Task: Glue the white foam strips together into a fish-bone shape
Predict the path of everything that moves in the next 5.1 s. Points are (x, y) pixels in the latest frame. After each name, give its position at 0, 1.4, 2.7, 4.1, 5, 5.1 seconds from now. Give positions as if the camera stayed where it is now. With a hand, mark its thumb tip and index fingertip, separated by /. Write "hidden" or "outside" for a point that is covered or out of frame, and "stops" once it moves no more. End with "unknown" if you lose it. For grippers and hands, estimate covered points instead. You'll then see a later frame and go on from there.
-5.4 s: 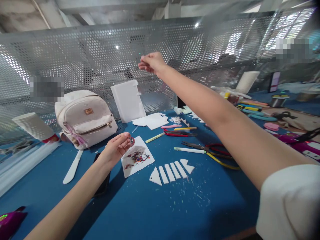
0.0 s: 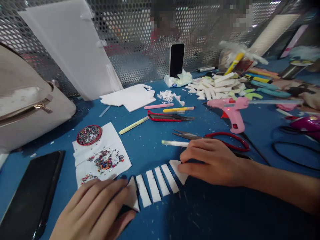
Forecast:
left hand: (127, 205)/(130, 190) (149, 199)/(144, 162) (168, 191)/(164, 154) (134, 184)/(141, 187) (128, 165)/(131, 168) (128, 166)/(130, 170)

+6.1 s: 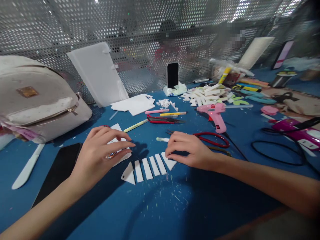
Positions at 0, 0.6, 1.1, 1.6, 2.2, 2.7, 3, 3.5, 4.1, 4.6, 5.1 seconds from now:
left hand: (129, 148)/(134, 147) (128, 150)/(132, 152) (127, 149)/(127, 153) (110, 149)/(114, 151) (95, 140)/(88, 146) (119, 148)/(130, 138) (128, 151)/(135, 150) (125, 156)/(130, 157) (122, 172)/(130, 171) (117, 180)/(130, 175) (116, 189)/(130, 179)

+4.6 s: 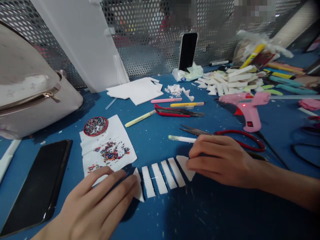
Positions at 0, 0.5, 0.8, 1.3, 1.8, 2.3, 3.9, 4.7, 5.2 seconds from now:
pink hot glue gun: (247, 105) (247, 105) (247, 105) (247, 105) (247, 105) (247, 105) (247, 105) (239, 121) (229, 141)
left hand: (119, 198)/(137, 189) (119, 212)/(136, 193) (116, 216)/(136, 196) (119, 219)/(136, 196) (122, 230)/(134, 192) (111, 213)/(133, 192) (114, 201)/(134, 189) (113, 203)/(134, 193) (114, 203)/(133, 190)
right hand: (193, 163)/(190, 168) (190, 161)/(192, 166) (190, 164)/(187, 166) (190, 174)/(183, 170) (188, 176)/(182, 171) (188, 175)/(182, 170) (288, 136)/(271, 134) unknown

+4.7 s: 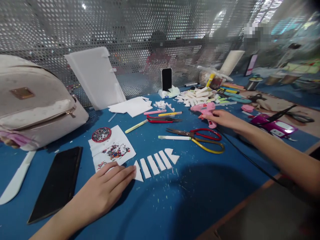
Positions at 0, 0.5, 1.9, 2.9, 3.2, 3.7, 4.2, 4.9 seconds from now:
pink hot glue gun: (195, 119) (184, 128) (153, 146) (153, 144) (152, 146) stops

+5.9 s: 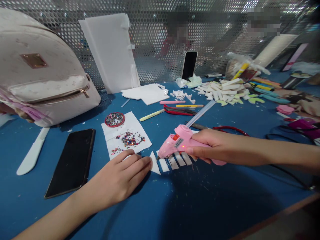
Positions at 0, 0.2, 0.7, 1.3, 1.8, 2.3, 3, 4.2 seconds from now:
pink hot glue gun: (182, 142) (182, 142) (181, 141) (180, 139) (180, 142) (180, 143) (179, 139) (240, 105)
right hand: (185, 154)/(204, 158) (185, 155)/(204, 159) (184, 154)/(204, 158) (183, 150)/(202, 156) (185, 155)/(204, 158) (183, 154)/(203, 160) (183, 150)/(199, 156) (237, 109)/(235, 115)

